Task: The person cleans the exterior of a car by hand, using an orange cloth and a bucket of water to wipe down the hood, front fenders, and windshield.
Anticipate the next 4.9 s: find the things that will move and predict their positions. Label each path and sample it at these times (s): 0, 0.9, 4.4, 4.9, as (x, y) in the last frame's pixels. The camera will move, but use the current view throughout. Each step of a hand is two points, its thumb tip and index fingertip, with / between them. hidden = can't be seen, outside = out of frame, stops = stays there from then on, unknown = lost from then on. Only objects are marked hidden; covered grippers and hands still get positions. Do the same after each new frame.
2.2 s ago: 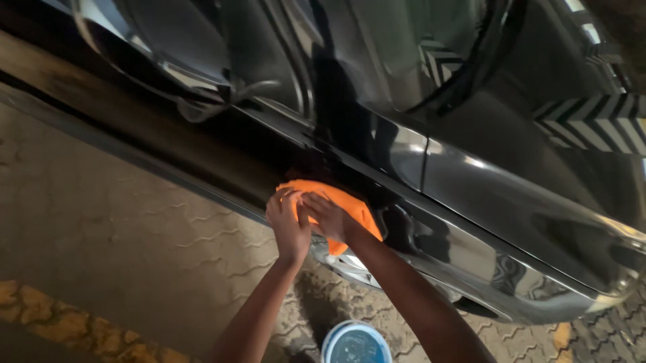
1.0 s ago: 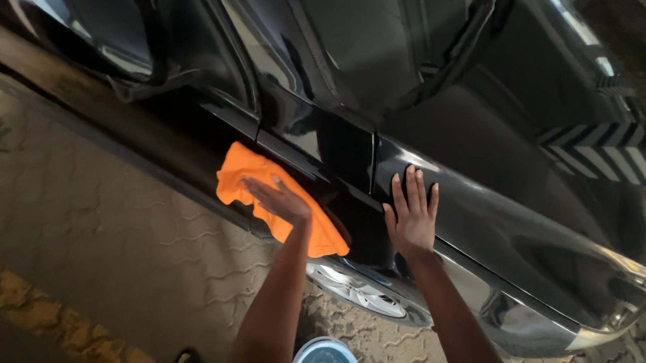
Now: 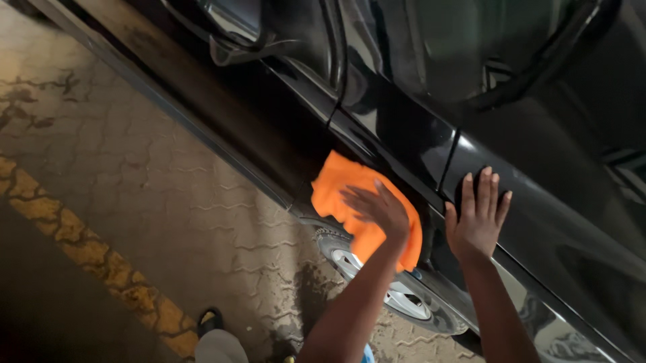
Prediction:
orange cloth: (366, 210) (331, 227) (263, 188) (297, 220)
left hand: (379, 182)/(348, 187) (326, 206)/(312, 213) (248, 170)/(243, 174) (285, 206)/(281, 213)

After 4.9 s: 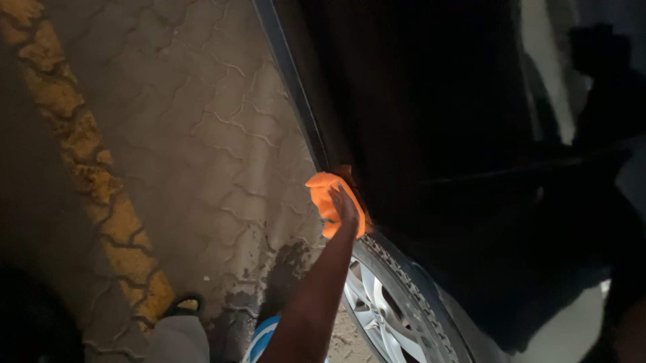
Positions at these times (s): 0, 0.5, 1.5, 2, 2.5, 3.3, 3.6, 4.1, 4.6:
orange cloth: (336, 205) (395, 235) (330, 154) (335, 151) (365, 133) outside (587, 178) (455, 246) outside
left hand: (333, 180)/(319, 183) (427, 222)/(394, 212) (338, 125)/(321, 124) (352, 125)/(336, 126) (398, 123)/(382, 116) outside outside (512, 272)/(485, 263) outside

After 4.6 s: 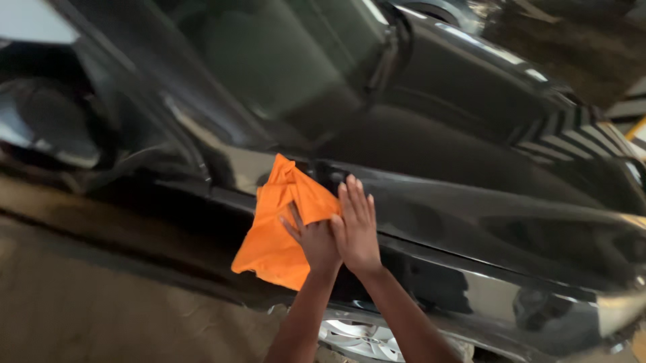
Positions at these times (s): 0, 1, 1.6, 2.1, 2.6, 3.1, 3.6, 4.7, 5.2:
orange cloth: (285, 224) (368, 231) (320, 219) (387, 231) (465, 251) (536, 267) (556, 272) (554, 274) (564, 273)
left hand: (343, 212)/(328, 207) (396, 250)/(385, 221) (344, 241)/(340, 210) (418, 255)/(424, 228) (488, 265)/(494, 240) (567, 279)/(568, 254) (585, 284)/(586, 258) (583, 281)/(583, 261) (600, 278)/(604, 259)
right hand: (333, 215)/(342, 185) (376, 234)/(388, 212) (319, 235)/(327, 214) (406, 245)/(422, 222) (499, 254)/(510, 235) (580, 265)/(579, 252) (606, 269)/(601, 251) (615, 273)/(604, 253) (620, 277)/(611, 255)

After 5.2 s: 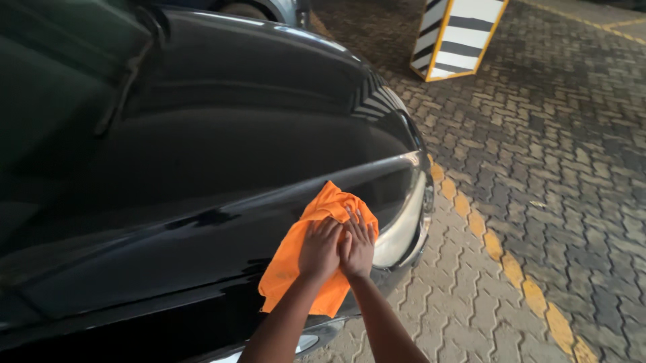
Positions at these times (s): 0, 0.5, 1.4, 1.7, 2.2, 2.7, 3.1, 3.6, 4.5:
orange cloth: (318, 248) (348, 250) (331, 271) (361, 274) (352, 301) (310, 324) outside outside outside
left hand: (342, 239)/(342, 221) (336, 247)/(342, 241) (289, 265)/(289, 248) (295, 263)/(290, 246) (307, 267)/(290, 243) (306, 305)/(295, 279) outside/(258, 361) outside outside
right hand: (350, 234)/(347, 215) (367, 241)/(372, 227) (321, 266)/(342, 262) (367, 268)/(381, 269) (370, 289)/(365, 283) (299, 315)/(300, 314) outside/(283, 357) outside outside

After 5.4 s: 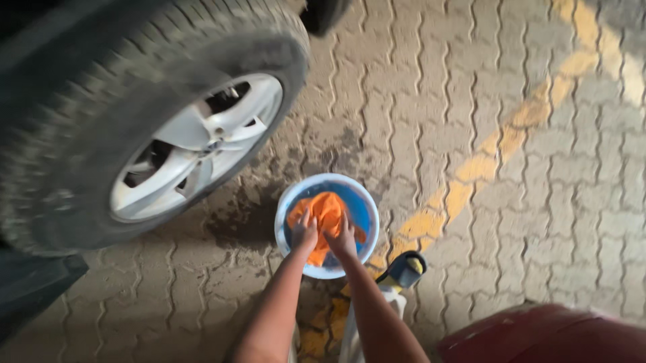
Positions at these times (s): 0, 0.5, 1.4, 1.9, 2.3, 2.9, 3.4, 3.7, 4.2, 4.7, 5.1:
orange cloth: (323, 220) (321, 222) (321, 230) (314, 213) (327, 226) (322, 242) (332, 242) (327, 244) (334, 235) (417, 163) outside
left hand: (316, 216)/(307, 203) (311, 206)/(312, 208) (317, 209)/(322, 212) (318, 217)/(302, 204) (322, 208)/(318, 209) (322, 242)/(317, 229) (337, 215)/(320, 193) (338, 214)/(342, 204) (333, 208)/(343, 208) (413, 129)/(400, 131) outside
right hand: (322, 231)/(346, 208) (330, 222)/(337, 204) (340, 213)/(342, 217) (325, 227)/(332, 220) (346, 251)/(340, 233) (337, 220)/(320, 221) (360, 221)/(331, 219) (313, 251)/(311, 234) (311, 241)/(321, 221) (432, 163)/(432, 141) outside

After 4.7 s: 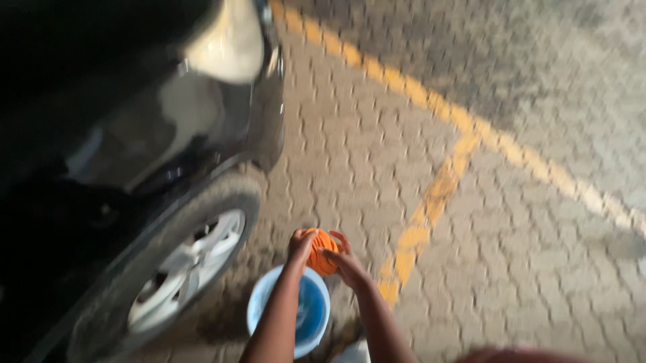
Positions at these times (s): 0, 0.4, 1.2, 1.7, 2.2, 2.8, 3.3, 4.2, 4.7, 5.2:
orange cloth: (322, 252) (378, 154) outside outside outside outside outside outside outside outside
left hand: (317, 231)/(313, 232) (389, 136)/(377, 137) outside outside outside outside outside outside outside outside
right hand: (321, 253)/(327, 237) (385, 158)/(381, 155) outside outside outside outside outside outside outside outside

